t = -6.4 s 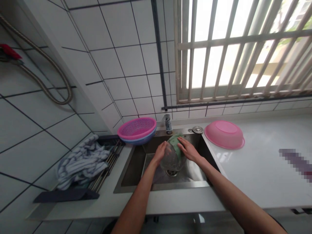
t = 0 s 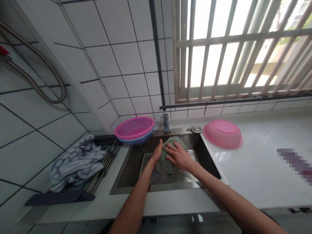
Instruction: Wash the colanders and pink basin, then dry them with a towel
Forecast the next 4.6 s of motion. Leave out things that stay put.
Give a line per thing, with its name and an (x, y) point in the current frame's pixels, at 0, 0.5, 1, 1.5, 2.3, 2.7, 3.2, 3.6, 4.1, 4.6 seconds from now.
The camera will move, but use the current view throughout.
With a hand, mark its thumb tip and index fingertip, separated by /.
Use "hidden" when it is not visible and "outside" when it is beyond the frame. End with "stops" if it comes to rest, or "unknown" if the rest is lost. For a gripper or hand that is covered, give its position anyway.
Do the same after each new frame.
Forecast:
green dishcloth: (171, 146) (178, 148) (170, 151) (171, 146) (178, 151) (170, 152) (173, 151) (171, 152) (174, 149) (177, 148)
left hand: (162, 139)/(169, 144) (169, 143)/(171, 150) unknown
right hand: (168, 156)/(165, 148) (181, 145)/(179, 139) (170, 157)/(166, 150) (171, 155)/(167, 146) (177, 145)/(174, 138) (169, 156)/(164, 149) (173, 148)/(169, 140) (173, 149)/(169, 143) (175, 144)/(173, 138) (179, 143)/(176, 137)

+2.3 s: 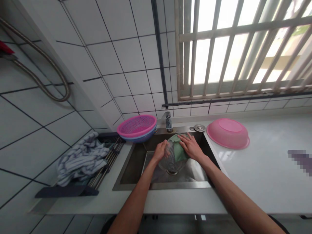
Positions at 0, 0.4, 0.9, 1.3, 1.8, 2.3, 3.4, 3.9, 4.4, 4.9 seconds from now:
green dishcloth: (179, 150) (172, 151) (174, 150) (172, 151) (175, 148) (178, 146) (170, 152) (171, 147) (169, 149) (177, 146)
right hand: (179, 143)/(176, 136) (170, 154)/(166, 148) (175, 147)/(171, 139) (175, 148)/(170, 141) (177, 143)/(174, 136) (181, 142)/(178, 136) (167, 161)/(162, 155) (169, 155)/(165, 148) (170, 155)/(166, 147) (183, 140)/(181, 134)

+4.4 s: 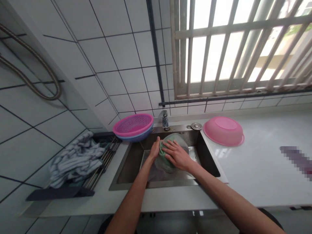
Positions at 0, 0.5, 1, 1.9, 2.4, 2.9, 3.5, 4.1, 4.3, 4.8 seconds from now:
clear plastic colander: (172, 152) (171, 152) (171, 151) (168, 152) (171, 146) (166, 147) (166, 148) (167, 153) (167, 147) (167, 149)
green dishcloth: (166, 148) (174, 145) (167, 141) (168, 141) (168, 137) (167, 142) (173, 149) (176, 151) (167, 144) (171, 140)
right hand: (167, 154)/(163, 146) (180, 138)/(178, 133) (166, 153)/(162, 146) (173, 147)/(170, 139) (170, 147)/(166, 137) (172, 147)/(172, 135) (173, 154)/(174, 140) (171, 154)/(173, 142) (157, 163)/(157, 145) (163, 150)/(167, 136)

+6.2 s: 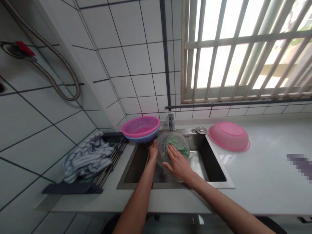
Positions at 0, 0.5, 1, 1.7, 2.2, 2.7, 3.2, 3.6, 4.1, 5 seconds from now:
green dishcloth: (175, 147) (175, 146) (182, 142) (178, 148) (182, 143) (181, 145) (179, 155) (178, 153) (178, 154) (179, 147)
right hand: (163, 163)/(166, 147) (164, 157)/(167, 143) (170, 152)/(173, 140) (166, 159)/(169, 145) (170, 151)/(174, 140) (173, 152)/(177, 141) (176, 162)/(177, 149) (170, 165)/(171, 150) (174, 165)/(174, 150) (174, 157)/(178, 142)

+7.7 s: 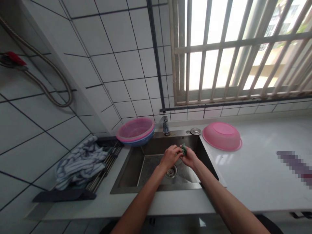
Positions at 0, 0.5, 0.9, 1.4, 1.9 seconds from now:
left hand: (183, 156)/(184, 155) (167, 142)/(168, 144) (162, 142)/(163, 144) (163, 143)/(164, 145) (164, 144)/(165, 146)
right hand: (180, 147)/(182, 147) (180, 146)/(180, 144) (182, 143)/(186, 150) (183, 143)/(185, 151) (189, 149)/(189, 149)

